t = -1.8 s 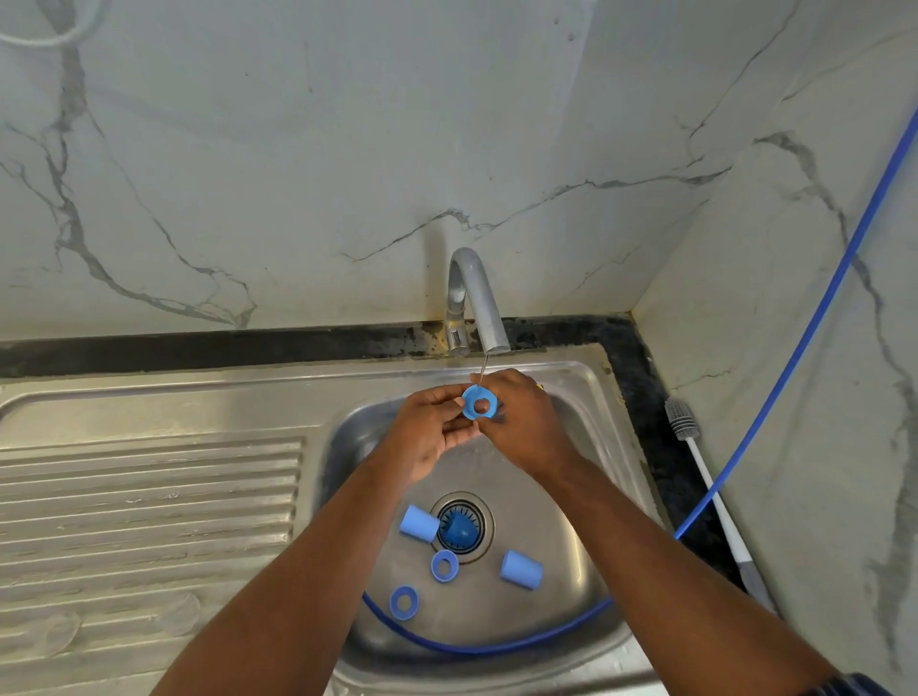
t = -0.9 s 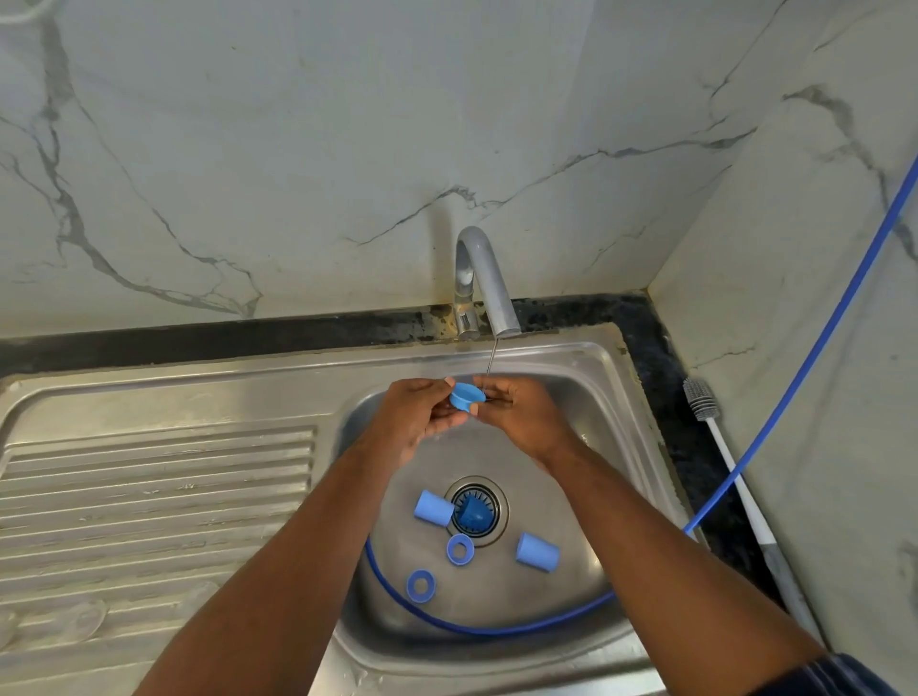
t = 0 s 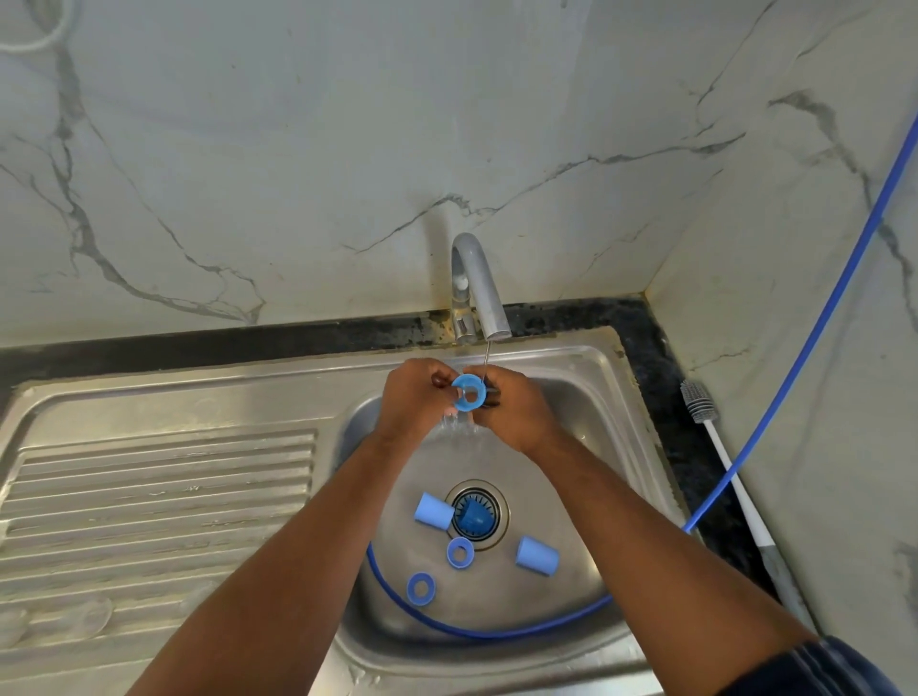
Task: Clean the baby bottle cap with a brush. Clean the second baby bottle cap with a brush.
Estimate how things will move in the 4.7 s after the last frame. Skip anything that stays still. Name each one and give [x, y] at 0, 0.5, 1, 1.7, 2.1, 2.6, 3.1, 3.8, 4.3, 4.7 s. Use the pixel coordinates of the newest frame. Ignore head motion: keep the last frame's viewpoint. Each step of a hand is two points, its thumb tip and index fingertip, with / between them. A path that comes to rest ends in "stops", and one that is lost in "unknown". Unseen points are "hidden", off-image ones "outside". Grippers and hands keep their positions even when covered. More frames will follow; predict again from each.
turquoise bottle ring cap: [469, 392] [483, 437] [482, 427] [170, 488] [26, 563] [34, 560] [41, 558] stops
periwinkle blue bottle ring cap: [460, 552] [460, 552] [460, 552] [460, 552] [460, 552] [460, 552] [460, 552] [469, 466] [481, 391] [486, 394]
left hand: [466, 390]/[459, 386] [452, 428]/[455, 435] [456, 429]/[463, 433] [78, 494]/[114, 490] outside [83, 484]/[103, 484] [403, 505]/[410, 512] [437, 477]/[435, 479] [476, 387]/[475, 383] [476, 394]/[485, 379]
right hand: [465, 411]/[463, 376] [479, 439]/[477, 430] [480, 429]/[489, 418] [172, 515]/[164, 476] [40, 564]/[12, 540] [155, 507]/[155, 488] [484, 538]/[479, 539] [467, 478]/[470, 451] [480, 401]/[483, 376] [484, 386]/[479, 390]

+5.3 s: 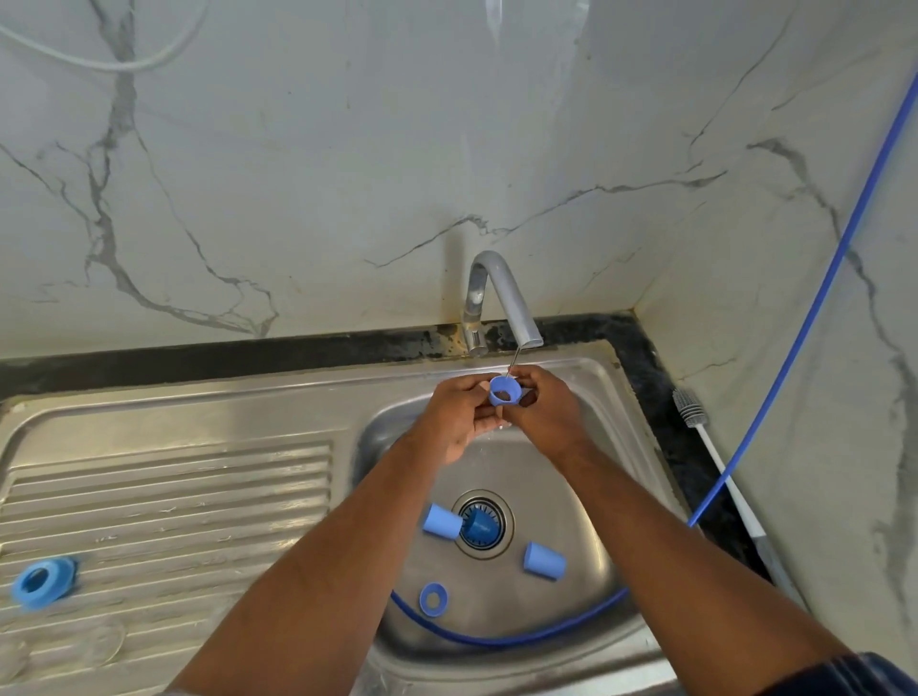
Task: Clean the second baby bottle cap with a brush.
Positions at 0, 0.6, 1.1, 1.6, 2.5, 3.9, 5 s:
periwinkle blue bottle ring cap: [505, 390] [507, 411] [494, 396] [508, 416] [625, 497] [622, 491] [477, 436]
white and grey bottle brush: [734, 491] [734, 491] [734, 491] [734, 491] [746, 509] [709, 635] [553, 546]
left hand: [489, 388]/[503, 385] [492, 400]/[500, 406] [489, 401]/[490, 386] [499, 396]/[506, 410] [629, 490]/[639, 486] [632, 489]/[643, 514] [467, 426]/[494, 453]
right hand: [491, 406]/[505, 377] [494, 418]/[505, 409] [491, 406]/[498, 384] [500, 424]/[506, 410] [731, 511]/[728, 514] outside [568, 627]/[585, 632]

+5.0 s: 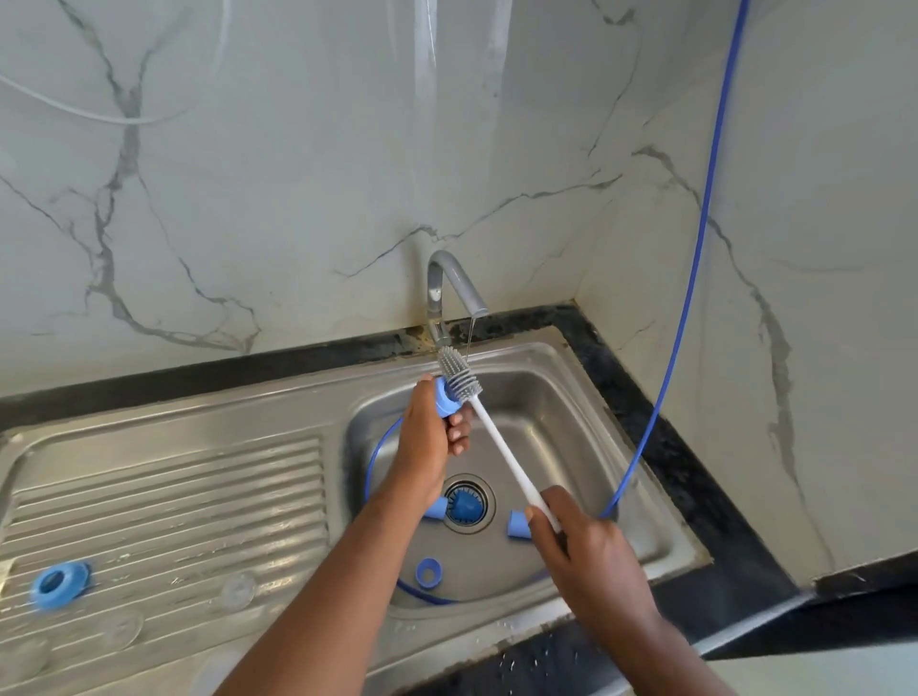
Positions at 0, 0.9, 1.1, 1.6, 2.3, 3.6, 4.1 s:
white and grey bottle brush: [519, 476] [541, 470] [549, 469] [541, 462] [535, 462] [543, 462] [531, 468]
left hand: [436, 383]/[460, 401] [447, 395]/[471, 412] [445, 385]/[470, 397] [419, 394]/[440, 386] [430, 380]/[441, 379] [430, 397]/[445, 387] [436, 398]/[449, 391]
right hand: [532, 520]/[547, 524] [557, 523]/[570, 513] [566, 519]/[572, 508] [560, 510]/[569, 505] [553, 512]/[572, 519] [562, 508]/[570, 518] [558, 507]/[567, 510]

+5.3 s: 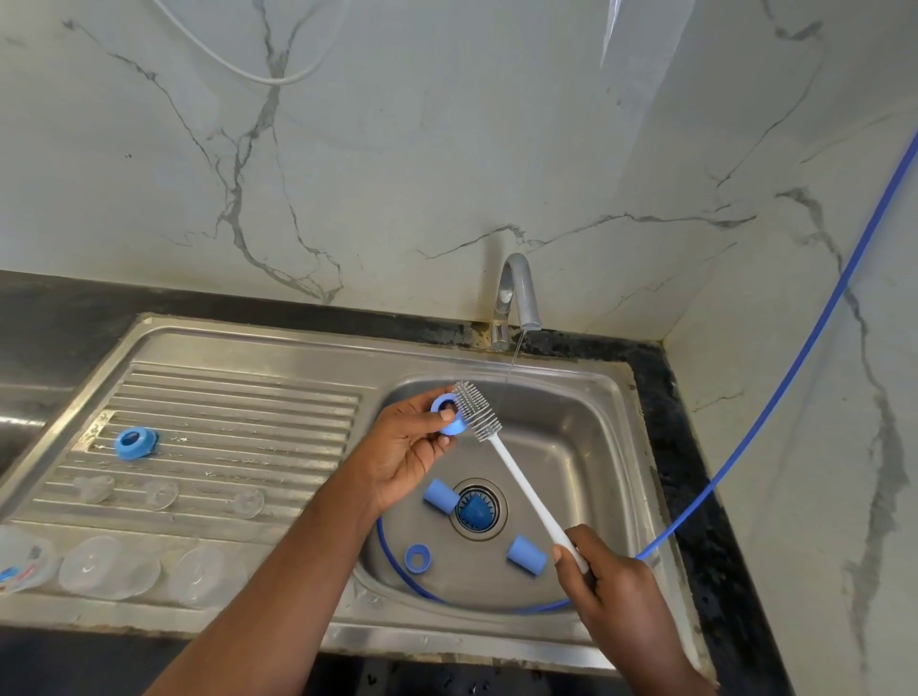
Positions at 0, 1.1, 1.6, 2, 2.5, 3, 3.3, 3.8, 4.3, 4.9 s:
periwinkle blue bottle ring cap: [449, 413] [433, 415] [418, 421] [407, 414] [400, 420] [395, 416] [440, 431] [599, 540] [564, 548] [561, 527]
white and grey bottle brush: [538, 504] [519, 496] [499, 501] [486, 489] [483, 501] [483, 518] [529, 527] [716, 666] [714, 584] [731, 553]
left hand: [452, 413]/[464, 395] [432, 416]/[405, 355] [416, 421]/[422, 402] [393, 409]/[402, 407] [387, 412]/[384, 420] [379, 411]/[378, 421] [423, 425]/[434, 431] [581, 544]/[614, 548] [550, 548]/[566, 551] [566, 515]/[573, 521]
right hand: [560, 555]/[569, 563] [529, 547]/[541, 553] [509, 555]/[520, 559] [488, 548]/[495, 556] [480, 554]/[491, 551] [483, 575]/[493, 564] [536, 584]/[549, 580] outside [711, 597]/[724, 594] [741, 556]/[740, 567]

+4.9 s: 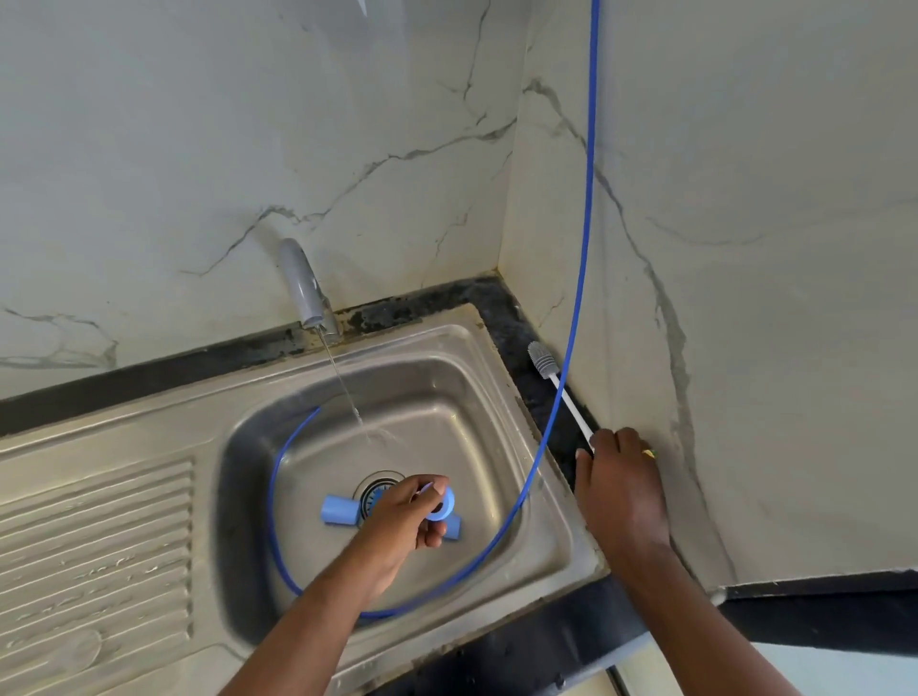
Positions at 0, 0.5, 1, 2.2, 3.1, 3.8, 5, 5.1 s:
periwinkle blue bottle ring cap: [439, 501] [359, 406] [346, 379] [347, 388] [356, 388] [343, 377] [348, 426] [349, 427]
white and grey bottle brush: [597, 446] [581, 419] stops
left hand: [438, 488]/[449, 489] [350, 397]/[355, 400] [329, 364]/[337, 368] [328, 372]/[335, 372] [332, 385]/[347, 399] [330, 385]/[335, 374] [323, 438]/[333, 438] [324, 441]/[334, 445]
right hand: [597, 451]/[600, 461] [360, 390]/[348, 401] [335, 356]/[334, 372] [345, 393]/[337, 369] [332, 389]/[350, 389] [334, 390]/[334, 366] [339, 449]/[343, 426] [339, 451]/[353, 437]

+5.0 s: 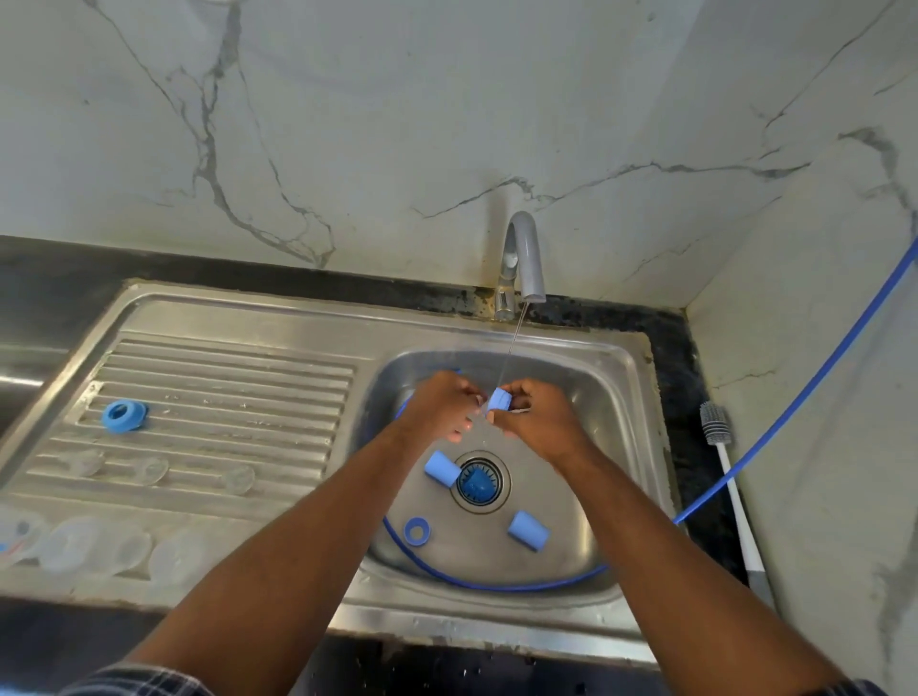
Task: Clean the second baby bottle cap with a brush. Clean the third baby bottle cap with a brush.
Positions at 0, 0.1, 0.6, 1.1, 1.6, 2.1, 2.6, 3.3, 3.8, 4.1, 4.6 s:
periwinkle blue bottle ring cap: [499, 402] [499, 404] [473, 409] [264, 406] [183, 425] stops
periwinkle blue bottle ring cap: [416, 531] [416, 531] [416, 531] [416, 531] [416, 531] [416, 531] [416, 531] [449, 478] [500, 372] [512, 360] [510, 364]
left hand: [476, 403]/[484, 408] [477, 406]/[482, 413] [433, 403]/[437, 408] [203, 377]/[227, 374] [135, 393]/[155, 387] [309, 385]/[316, 381] [425, 445]/[425, 448] [428, 453]/[432, 459] [489, 352]/[497, 361] [507, 343]/[509, 351] [502, 350]/[510, 344]
right hand: [487, 420]/[498, 401] [488, 421]/[503, 414] [460, 416]/[474, 402] [253, 425]/[250, 394] [182, 430]/[174, 413] [369, 419]/[372, 420] [468, 518]/[453, 513] [451, 483]/[455, 493] [497, 378]/[501, 360] [502, 375]/[509, 342] [513, 357]/[508, 355]

